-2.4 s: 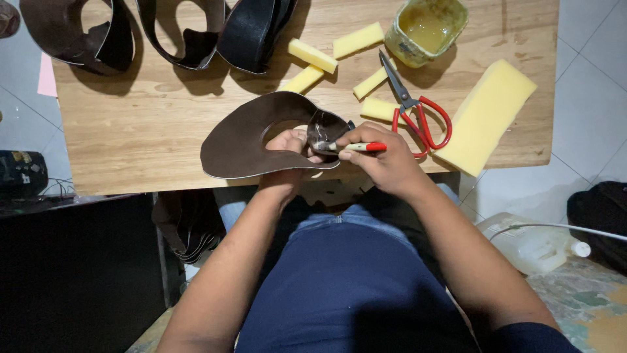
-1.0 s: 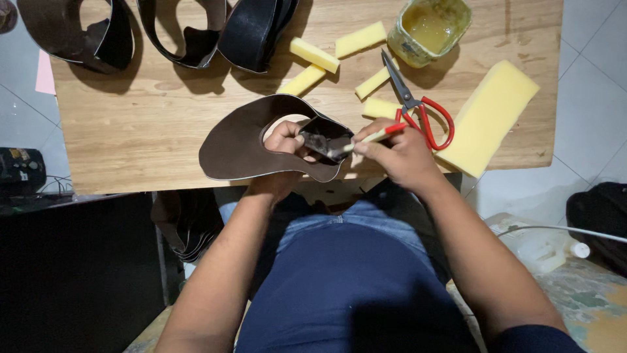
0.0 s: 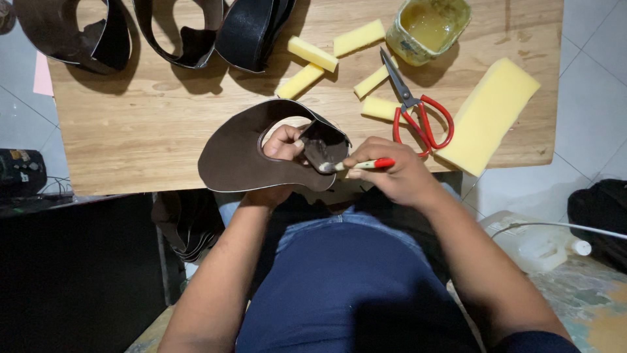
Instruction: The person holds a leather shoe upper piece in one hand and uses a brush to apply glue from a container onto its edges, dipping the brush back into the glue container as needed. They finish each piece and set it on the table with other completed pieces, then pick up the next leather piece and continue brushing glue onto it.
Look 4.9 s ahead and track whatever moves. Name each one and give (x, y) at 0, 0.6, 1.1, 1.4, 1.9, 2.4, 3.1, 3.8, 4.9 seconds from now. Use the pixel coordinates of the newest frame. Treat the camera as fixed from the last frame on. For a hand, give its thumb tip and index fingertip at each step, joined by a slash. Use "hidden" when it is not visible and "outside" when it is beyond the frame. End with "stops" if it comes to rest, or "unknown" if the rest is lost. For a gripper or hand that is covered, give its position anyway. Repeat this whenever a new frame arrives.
brown leather shoe upper: (266, 147) (277, 173) (273, 156) (263, 136) (257, 139) (253, 144) (265, 150) (284, 109) (279, 99)
red-tipped glue brush: (357, 165) (356, 163) (356, 162) (452, 87) outside (337, 157) (335, 154) (446, 8) (343, 151)
left hand: (300, 142)/(300, 144) (309, 154)/(319, 135) (307, 141)/(312, 137) (303, 136)/(298, 142) (291, 133)/(290, 124) (292, 140)/(294, 123) (299, 145)/(302, 123) (292, 136)/(301, 136) (293, 139)/(306, 131)
right hand: (354, 177)/(349, 167) (354, 169)/(350, 163) (354, 169)/(351, 161) (437, 88)/(437, 83) outside (337, 166)/(333, 156) (332, 162)/(332, 153) (436, 11)/(450, 2) (338, 161)/(335, 149)

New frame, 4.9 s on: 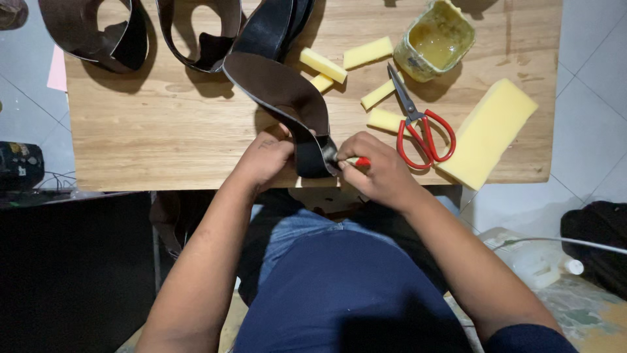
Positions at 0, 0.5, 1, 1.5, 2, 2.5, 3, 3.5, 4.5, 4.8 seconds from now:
brown leather shoe upper: (287, 106) (290, 104) (279, 112) (285, 112) (282, 117) (261, 137) (274, 148) (267, 164) (278, 172) (277, 148)
red-tipped glue brush: (348, 160) (348, 173) (344, 165) (355, 181) (352, 187) (344, 174) (369, 183) (377, 173) (367, 166) (355, 139)
left hand: (299, 145)/(312, 138) (300, 148)/(306, 145) (295, 155)/(309, 139) (300, 157)/(312, 137) (297, 160)/(306, 147) (301, 157)/(301, 158) (313, 161)/(311, 160) (310, 162)/(311, 157) (308, 153)/(310, 139) (306, 135)/(309, 128)
right hand: (343, 169)/(340, 157) (344, 178)/(343, 168) (342, 179)/(340, 169) (353, 186)/(354, 179) (347, 191)/(345, 185) (343, 184)/(338, 174) (367, 192)/(368, 185) (371, 182)/(373, 172) (362, 161)/(361, 160) (349, 138)/(350, 127)

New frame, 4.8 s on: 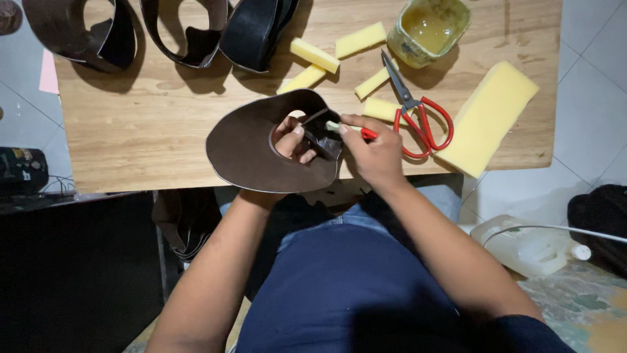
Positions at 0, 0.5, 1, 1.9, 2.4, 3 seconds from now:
brown leather shoe upper: (271, 142) (265, 135) (258, 144) (275, 167) stops
red-tipped glue brush: (351, 130) (374, 129) (340, 147) (353, 157) (352, 159) (383, 158)
left hand: (301, 128)/(303, 120) (295, 129)/(293, 128) (289, 131)/(285, 131) (313, 156)/(313, 134) (319, 157)/(312, 143) (310, 146)/(309, 134)
right hand: (345, 129)/(345, 118) (376, 123)/(373, 118) (341, 153)/(339, 145) (348, 158)/(347, 152) (349, 157)/(348, 154) (383, 145)/(382, 147)

